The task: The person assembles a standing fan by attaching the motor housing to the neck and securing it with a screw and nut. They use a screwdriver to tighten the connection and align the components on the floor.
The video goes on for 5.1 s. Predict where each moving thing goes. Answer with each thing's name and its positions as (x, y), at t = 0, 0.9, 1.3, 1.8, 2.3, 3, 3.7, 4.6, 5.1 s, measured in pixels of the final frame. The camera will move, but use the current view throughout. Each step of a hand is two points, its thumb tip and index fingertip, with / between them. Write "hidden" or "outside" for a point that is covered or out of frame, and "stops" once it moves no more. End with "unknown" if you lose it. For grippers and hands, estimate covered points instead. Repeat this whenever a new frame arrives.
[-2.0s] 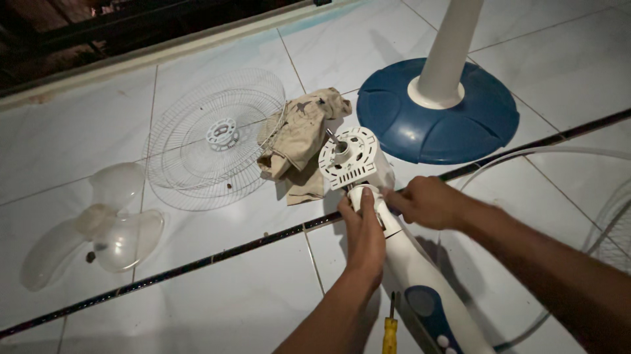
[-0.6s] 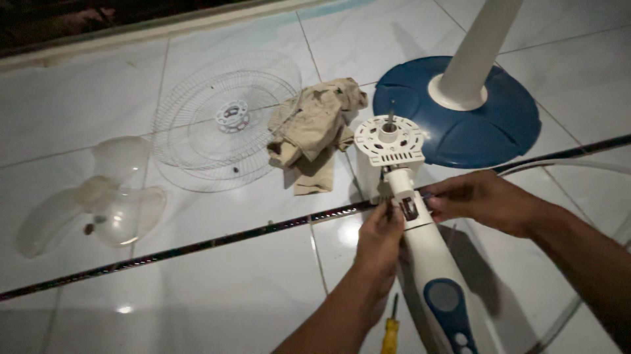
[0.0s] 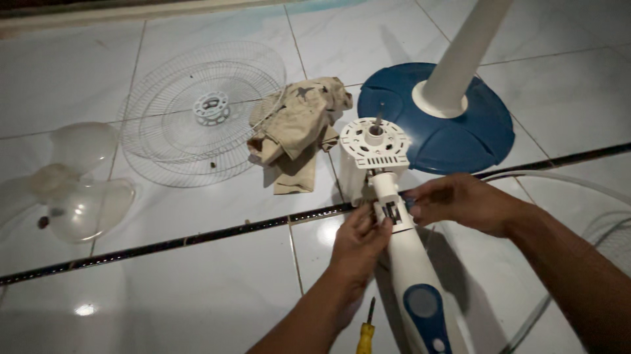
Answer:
left hand: (389, 223)/(377, 204) (393, 221)/(381, 205) (389, 220)/(380, 207) (392, 219)/(381, 206) (391, 220)/(379, 205) (394, 217)/(384, 205) (421, 204)/(391, 199) (412, 182)/(392, 184) (381, 182)/(384, 195)
right hand: (410, 203)/(406, 202) (410, 200)/(410, 207) (413, 195)/(419, 212) (402, 196)/(407, 214) (415, 211)/(403, 198) (418, 212)/(405, 194) (424, 197)/(391, 230) (420, 196)/(403, 204) (411, 187)/(414, 201)

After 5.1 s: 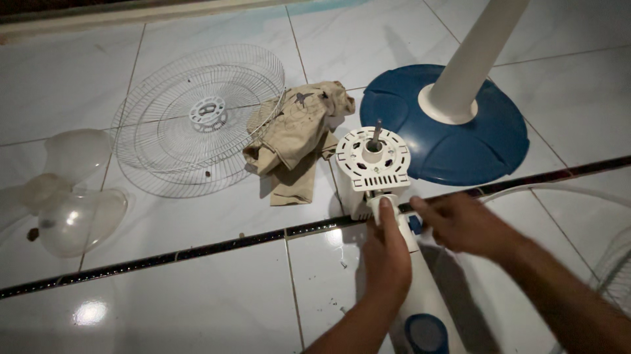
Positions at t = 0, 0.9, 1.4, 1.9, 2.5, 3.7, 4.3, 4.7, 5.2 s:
right hand: (416, 206)/(419, 219) (415, 209)/(425, 227) (413, 218)/(415, 225) (411, 221)/(413, 230) (407, 205)/(429, 240) (420, 224)/(418, 221) (409, 225)/(409, 228) (418, 216)/(438, 249) (412, 209)/(424, 237)

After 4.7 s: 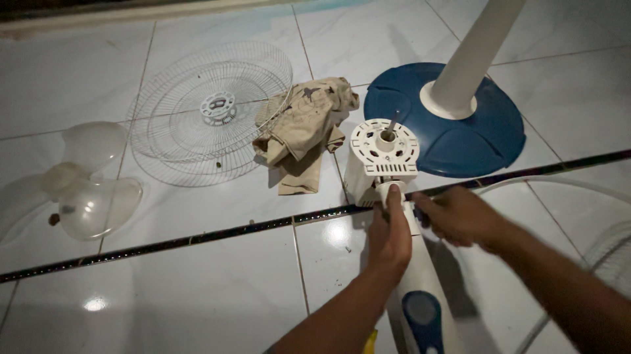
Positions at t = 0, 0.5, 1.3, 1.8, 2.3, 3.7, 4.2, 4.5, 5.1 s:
blue tightening knob: (421, 215) (420, 214) (421, 210) (425, 210) (419, 214) (422, 209) (422, 209) (422, 209) (418, 201)
left hand: (392, 186)/(385, 197) (393, 185)/(389, 196) (394, 184)/(390, 194) (399, 183)/(396, 198) (366, 198)/(391, 207) (358, 156)/(394, 178) (357, 158)/(392, 177) (372, 191)/(388, 204) (435, 199)/(396, 210)
right hand: (420, 199)/(438, 230) (414, 192)/(426, 219) (413, 188)/(432, 213) (426, 207)/(439, 223) (410, 204)/(420, 226) (424, 193)/(429, 210) (429, 186)/(422, 197) (426, 177)/(409, 209) (433, 214)/(421, 214)

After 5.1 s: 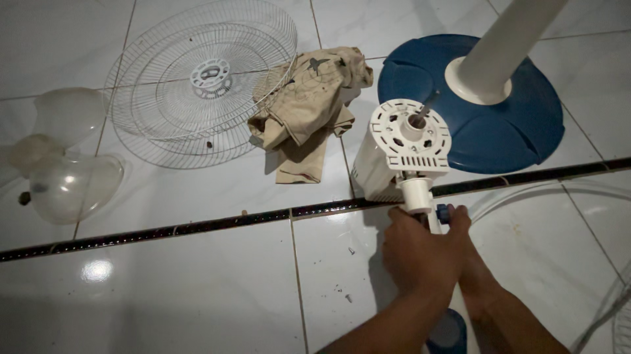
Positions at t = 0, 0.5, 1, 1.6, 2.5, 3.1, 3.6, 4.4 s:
white fan motor and neck assembly: (422, 218) (422, 220) (398, 221) (360, 232) (343, 236) (341, 239) (377, 248) (389, 225)
blue tightening knob: (443, 213) (443, 214) (452, 217) (421, 235) (387, 247) outside stops
left hand: (466, 214)/(414, 221) (463, 211)/(411, 205) (430, 200)/(416, 219) (363, 219)/(377, 235) (345, 225)/(364, 241) (307, 250)/(344, 260) (288, 192)/(309, 222) (223, 202)/(318, 145)
right hand: (455, 224)/(437, 220) (453, 215)/(416, 224) (439, 207)/(389, 237) (391, 223)/(369, 260) (363, 220)/(358, 253) (365, 266)/(380, 271) (389, 327)/(421, 311) (419, 302)/(464, 253)

